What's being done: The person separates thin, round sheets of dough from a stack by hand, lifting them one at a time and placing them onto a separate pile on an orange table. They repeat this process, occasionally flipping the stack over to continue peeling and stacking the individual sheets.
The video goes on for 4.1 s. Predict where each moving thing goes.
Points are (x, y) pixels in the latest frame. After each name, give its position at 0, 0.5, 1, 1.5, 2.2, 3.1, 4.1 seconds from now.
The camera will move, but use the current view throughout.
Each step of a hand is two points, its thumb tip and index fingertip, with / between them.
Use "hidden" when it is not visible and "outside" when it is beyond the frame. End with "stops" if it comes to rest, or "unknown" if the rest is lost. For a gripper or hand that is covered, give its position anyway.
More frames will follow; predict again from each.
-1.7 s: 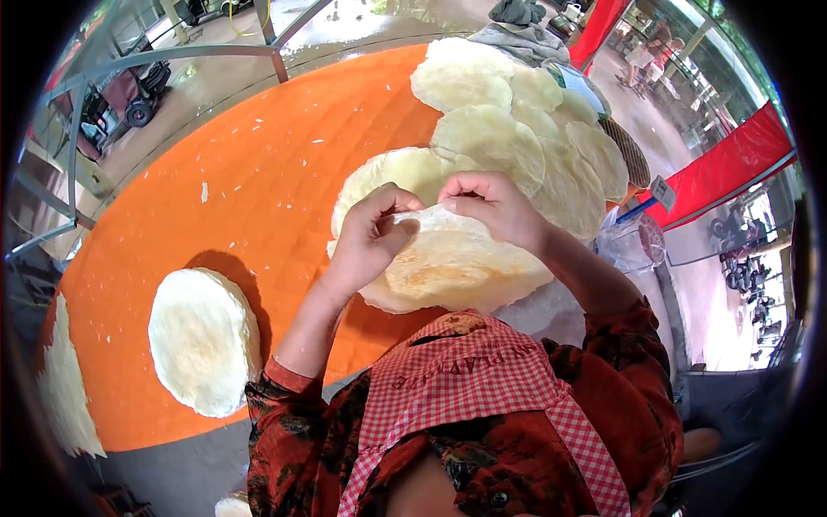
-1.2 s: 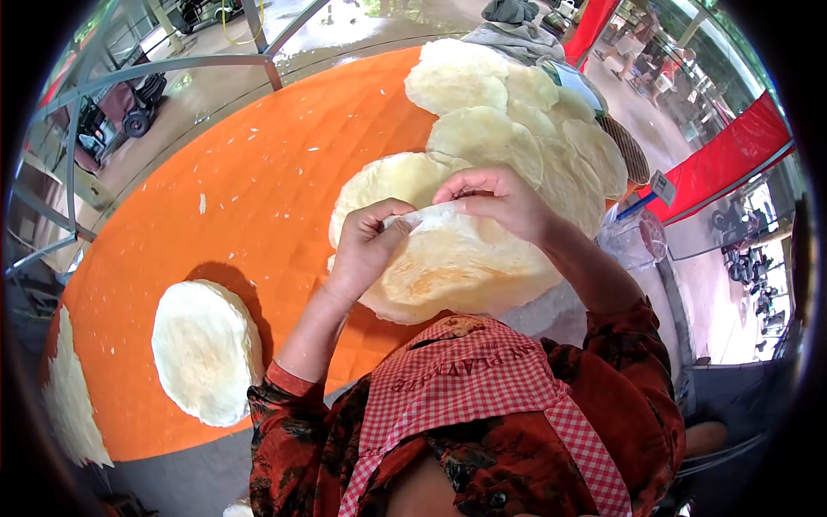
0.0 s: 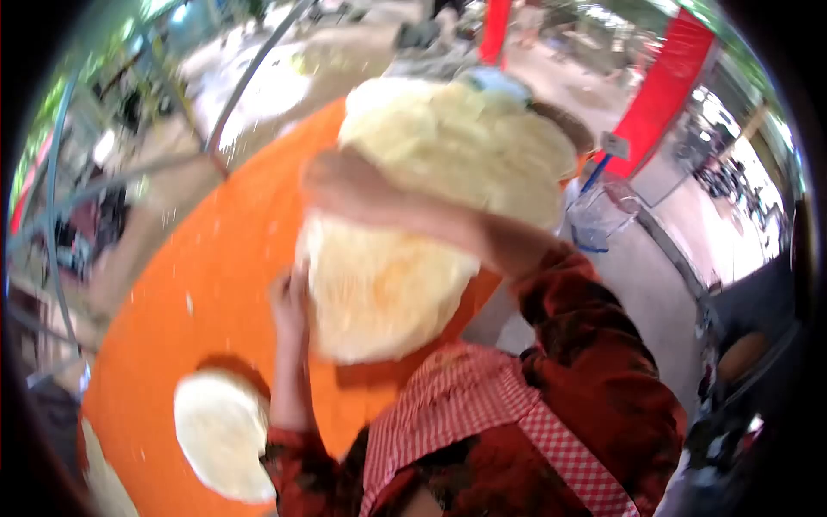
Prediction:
bunch of round dough sheets with a browned center: (385, 284) (359, 304) (308, 354) (182, 471) (208, 456) (207, 455) (213, 440)
left hand: (301, 266)/(305, 287) (313, 328)/(314, 330) (313, 393)/(308, 382) (208, 515)/(191, 486) (207, 485)/(203, 477) (223, 478)/(198, 468) (207, 491)/(198, 493)
right hand: (317, 207)/(322, 198) (398, 369)/(371, 346) (343, 286)/(327, 295) (132, 386)/(126, 382) (204, 396)/(202, 390) (212, 402)/(195, 391) (189, 374)/(186, 367)

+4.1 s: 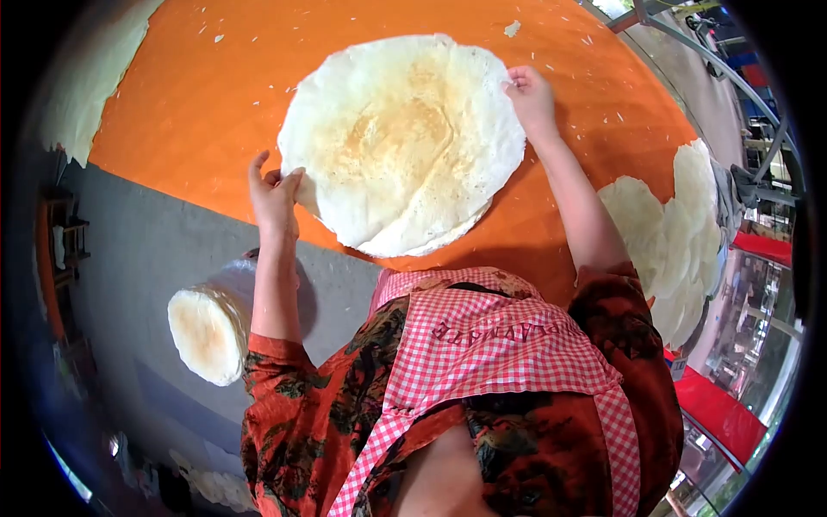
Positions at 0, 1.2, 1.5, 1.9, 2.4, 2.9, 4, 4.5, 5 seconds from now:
bunch of thin pale yellow dough sheets: hidden hidden hidden hidden hidden (641, 249) (649, 268) (642, 257) (674, 185)
left hand: (299, 170)/(271, 153) (409, 217)/(377, 161) (369, 181)/(338, 143) (328, 165)/(285, 148) (360, 154)/(337, 119) (357, 155)/(342, 121) (585, 294)/(582, 289) (620, 314)/(611, 299) (615, 308)/(609, 289)
right hand: (501, 81)/(506, 75) (405, 229)/(400, 184) (426, 211)/(420, 169) (475, 118)/(494, 92) (455, 118)/(463, 88) (411, 247)/(405, 207) (624, 303)/(626, 292) (626, 290)/(624, 285) (716, 185)/(711, 179)

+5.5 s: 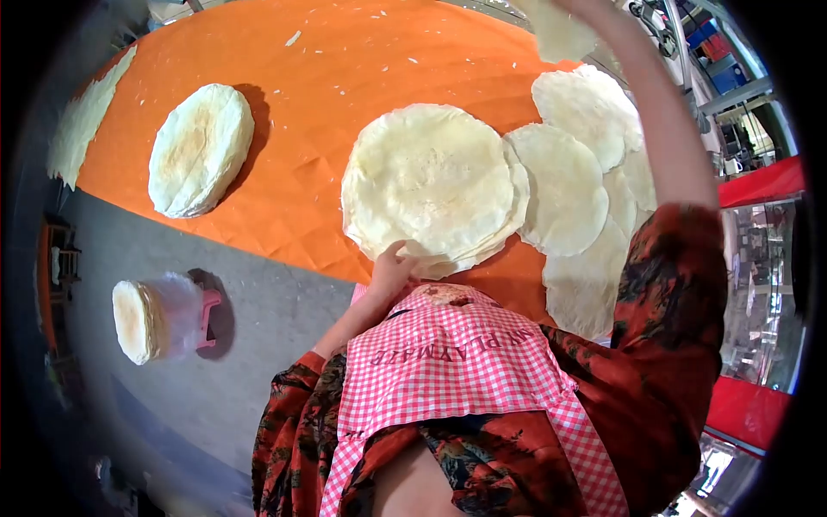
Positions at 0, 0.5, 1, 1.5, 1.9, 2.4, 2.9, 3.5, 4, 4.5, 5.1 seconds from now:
bunch of thin pale yellow dough sheets: (444, 107) (422, 141) (418, 175) (425, 150) (431, 184) (433, 184) (417, 182) (424, 180) (424, 176) (423, 176) (421, 115)

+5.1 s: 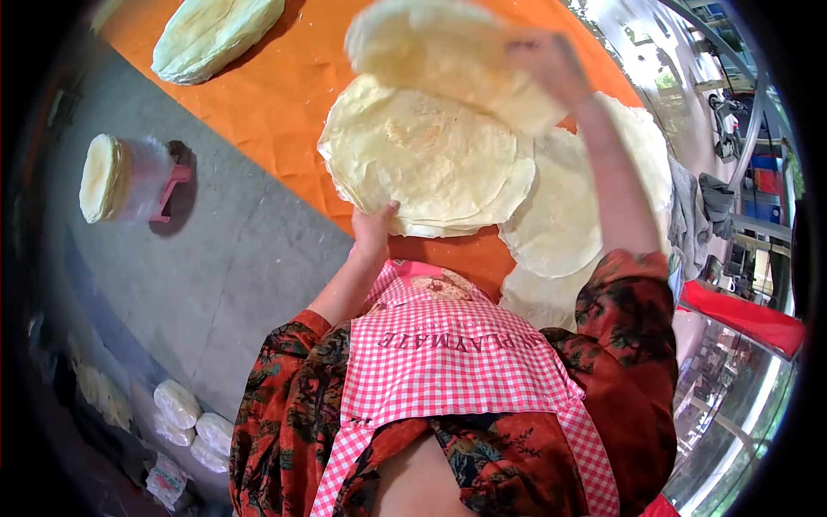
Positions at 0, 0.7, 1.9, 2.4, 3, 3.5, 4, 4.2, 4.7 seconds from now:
bunch of thin pale yellow dough sheets: (452, 58) (487, 4) (417, 129) (429, 110) (433, 141) (437, 134) (473, 60) (437, 75) (627, 12)
left hand: (395, 203)/(380, 190) (392, 211)/(383, 195) (394, 206)/(384, 194) (395, 222)/(386, 196) (400, 212)/(388, 192) (383, 224)/(364, 206) (440, 244)/(445, 221) (434, 248)/(436, 227) (431, 241)/(428, 218)
right hand: (507, 60)/(501, 56) outside (426, 208)/(420, 190) (471, 167)/(462, 163) (484, 208)/(470, 195) (484, 199)/(473, 188) (531, 51)/(513, 44) (515, 103)/(503, 93) outside

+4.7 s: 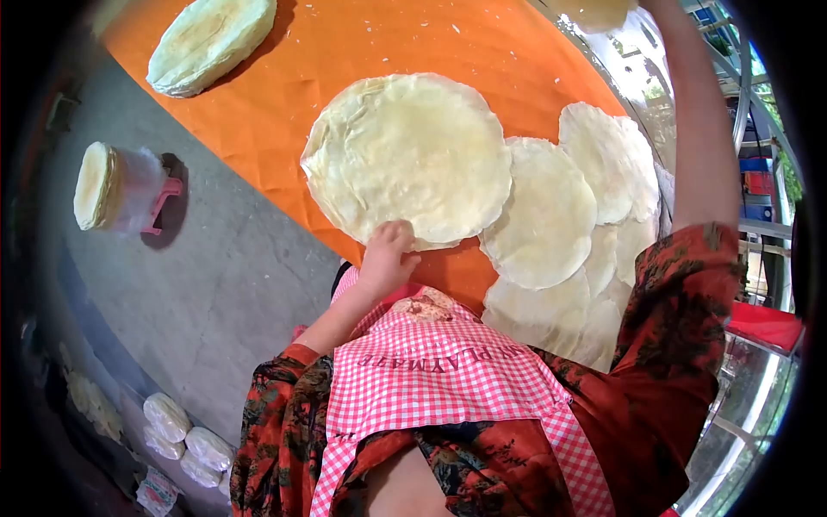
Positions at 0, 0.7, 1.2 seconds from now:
bunch of thin pale yellow dough sheets: (594, 13) (436, 144) (428, 151)
left hand: (410, 253)/(407, 230) (385, 228)/(383, 222) (386, 219)/(391, 210)
right hand: outside (453, 205)/(451, 200) (447, 230)/(438, 208)

